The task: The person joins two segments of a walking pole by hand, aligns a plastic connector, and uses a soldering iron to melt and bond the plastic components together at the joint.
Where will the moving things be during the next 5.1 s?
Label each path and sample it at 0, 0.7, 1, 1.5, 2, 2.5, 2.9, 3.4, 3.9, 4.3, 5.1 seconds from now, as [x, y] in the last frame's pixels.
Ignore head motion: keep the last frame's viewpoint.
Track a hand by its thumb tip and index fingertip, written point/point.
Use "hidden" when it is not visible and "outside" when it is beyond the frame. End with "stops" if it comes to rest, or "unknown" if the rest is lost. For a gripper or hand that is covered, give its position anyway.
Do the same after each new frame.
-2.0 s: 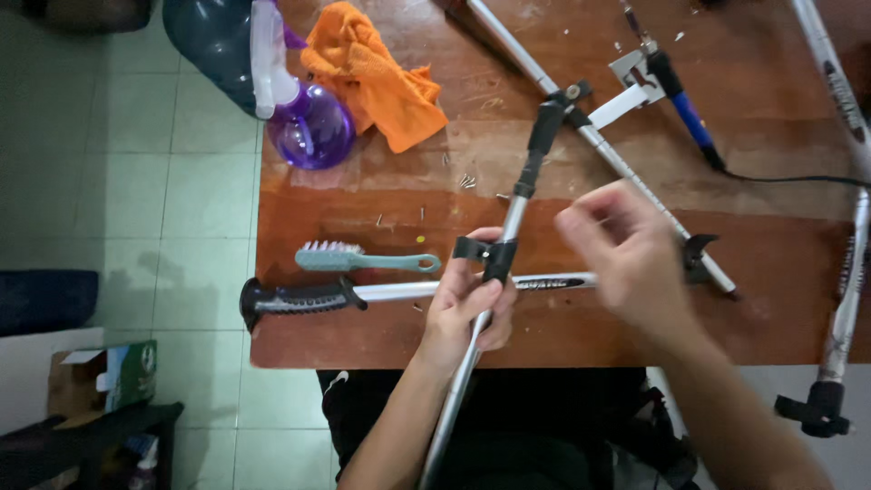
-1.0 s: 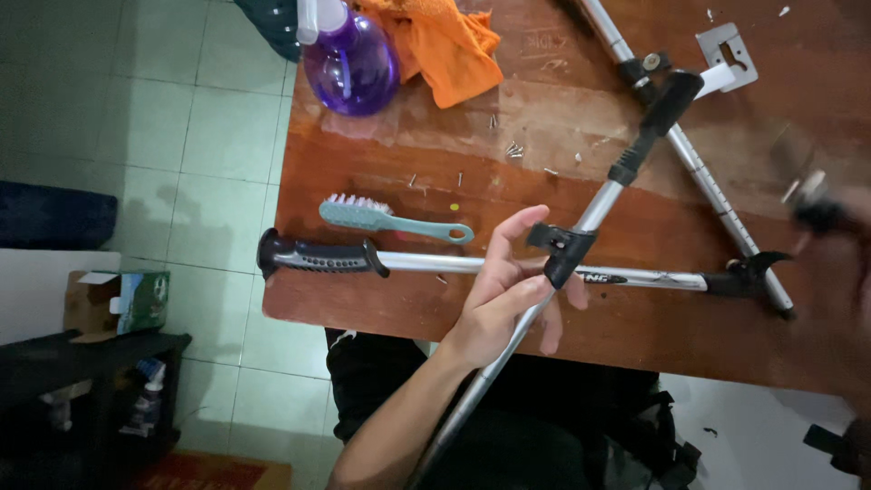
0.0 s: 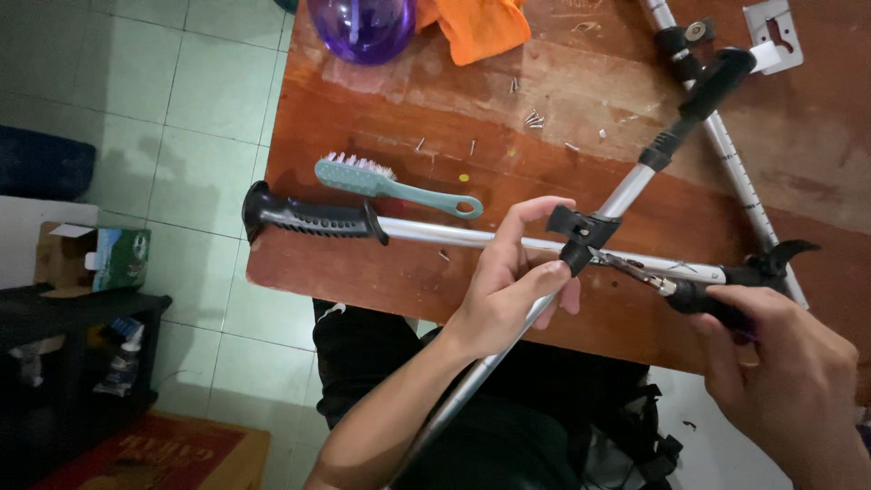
silver pole segment with black clamp and rubber tip: [582, 246] [575, 248] [572, 244] [572, 247] [569, 247] stops
blue and black soldering iron: [694, 298] [699, 296] [687, 302] [677, 298] [675, 296] [679, 297] [678, 295] [680, 296] [678, 296] [677, 297] [671, 295]
left hand: [564, 266]/[570, 213] [560, 268]/[561, 220] [555, 266]/[557, 218] [553, 267]/[555, 224] stops
right hand: [701, 314]/[718, 287] [693, 314]/[694, 278] [686, 315]/[686, 283] [681, 312]/[680, 280] [682, 308]/[680, 282] [689, 308]/[686, 279] [690, 308]/[689, 280] [693, 307]/[689, 277] [691, 309]/[688, 275] [686, 310]/[690, 280] [683, 305]/[678, 272]

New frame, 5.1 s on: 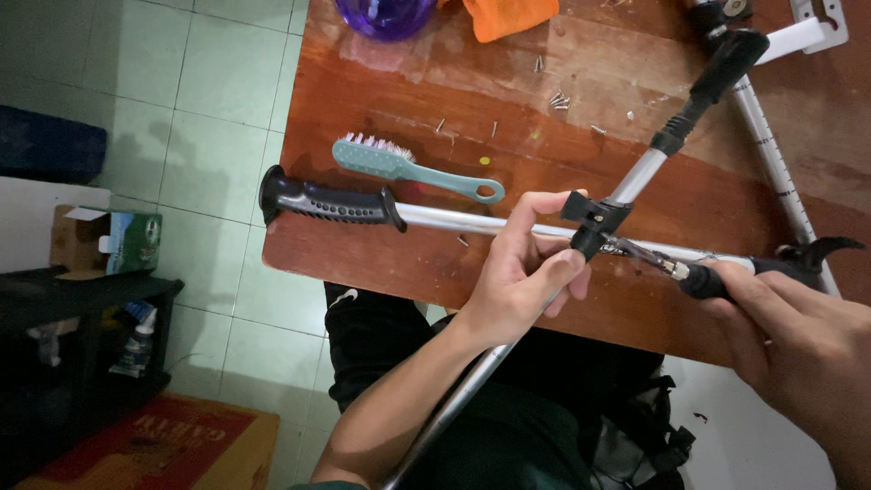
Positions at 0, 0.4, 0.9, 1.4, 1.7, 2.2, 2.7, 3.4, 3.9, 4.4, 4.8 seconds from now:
blue and black soldering iron: [705, 283] [704, 283] [723, 297] [705, 291] [694, 285] stops
left hand: [578, 255]/[579, 209] [578, 255]/[580, 178] [579, 259]/[600, 208] [583, 260]/[598, 208] [574, 260]/[592, 209] [576, 257]/[593, 207] [577, 261]/[596, 210] stops
right hand: [714, 295]/[709, 260] [711, 299]/[711, 261] [735, 310]/[725, 274] [715, 308]/[710, 271] [706, 298]/[701, 269] [705, 293]/[699, 268] [705, 300]/[705, 270] [701, 303]/[705, 266] [705, 299]/[707, 268] [700, 302]/[705, 267] [704, 308]/[702, 271]

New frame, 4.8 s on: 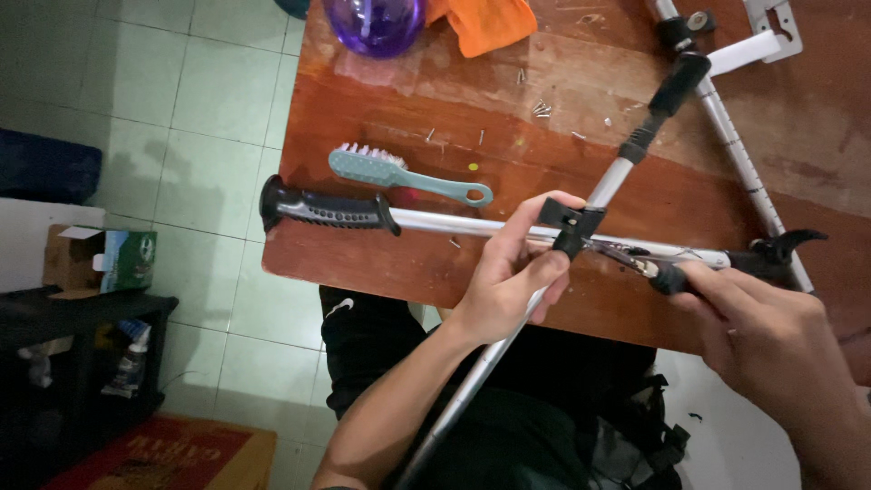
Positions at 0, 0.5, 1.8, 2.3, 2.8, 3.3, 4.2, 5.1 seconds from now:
blue and black soldering iron: [672, 280] [691, 289] [676, 284] [674, 281] [674, 281] [703, 289] [754, 288] [745, 293]
right hand: [681, 298]/[678, 264] [701, 303]/[696, 271] [690, 293]/[682, 269] [683, 293]/[677, 267] [681, 294]/[678, 269] [720, 304]/[701, 276] [767, 328]/[740, 298] [742, 340]/[752, 309]

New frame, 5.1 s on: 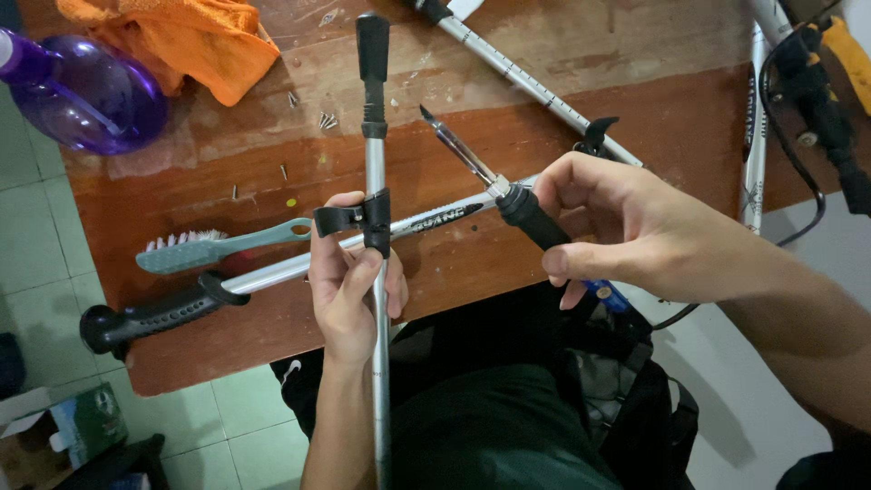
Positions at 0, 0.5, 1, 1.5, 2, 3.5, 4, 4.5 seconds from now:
silver pole segment with black clamp and rubber tip: [377, 227] [377, 226] [376, 228] [376, 226] [380, 235] [359, 243] [362, 243] [367, 240]
left hand: [375, 251]/[363, 199] [376, 251]/[364, 199] [375, 250]/[363, 200] [383, 257]/[352, 200] [376, 257]/[371, 206] [360, 264]/[354, 213] [363, 264]/[356, 212] [371, 265]/[359, 212]
right hand: [545, 263]/[544, 229] [546, 268]/[545, 231] [544, 266]/[548, 236] [560, 243]/[546, 213] [545, 235]/[523, 210] [528, 221]/[512, 200] [534, 222]/[515, 199] [546, 218]/[532, 195]

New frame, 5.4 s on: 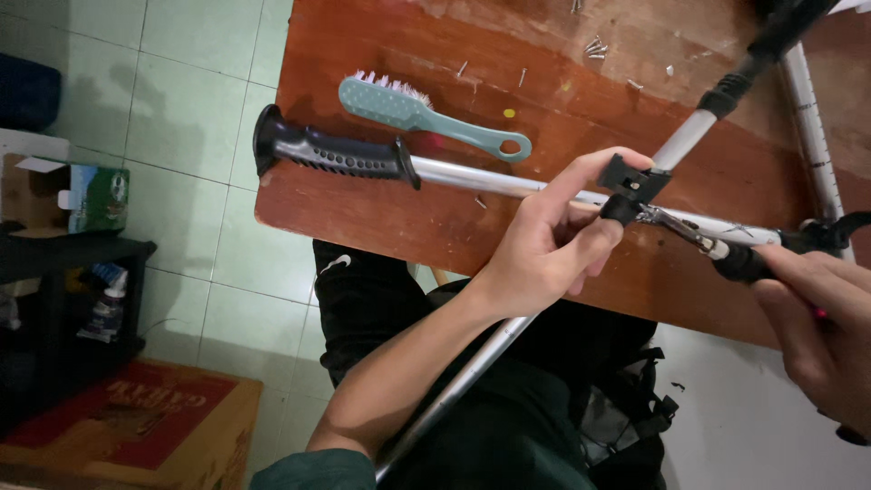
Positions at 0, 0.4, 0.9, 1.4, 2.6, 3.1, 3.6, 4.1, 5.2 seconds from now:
blue and black soldering iron: [744, 264] [748, 265] [745, 264] [725, 267] [731, 257] [736, 263] [740, 271] [743, 267] [735, 274]
right hand: [761, 279]/[754, 249] [766, 285]/[763, 251] [767, 277]/[753, 250] [747, 278]/[722, 251] [754, 271]/[734, 235] [757, 281]/[739, 240] [761, 286]/[733, 254] [764, 282]/[754, 240] [760, 290]/[731, 255]

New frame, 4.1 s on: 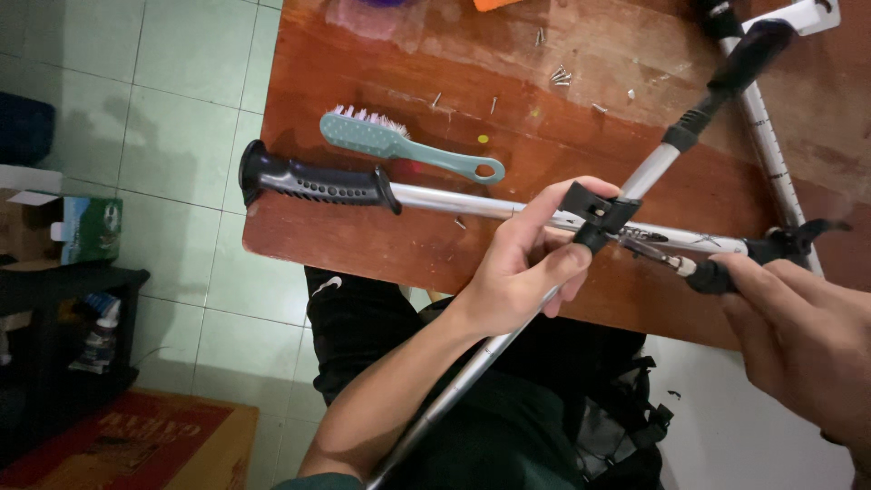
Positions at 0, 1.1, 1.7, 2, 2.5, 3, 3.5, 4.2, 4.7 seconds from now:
blue and black soldering iron: [712, 278] [704, 285] [709, 280] [705, 283] [705, 285] [721, 295] [700, 289] [711, 281] [723, 284]
right hand: [731, 292]/[719, 252] [728, 300]/[699, 267] [736, 288]/[717, 262] [723, 298]/[707, 264] [718, 301]/[705, 268] [743, 307]/[716, 281] [719, 303]/[699, 276] [731, 291]/[716, 263] [736, 297]/[728, 260]

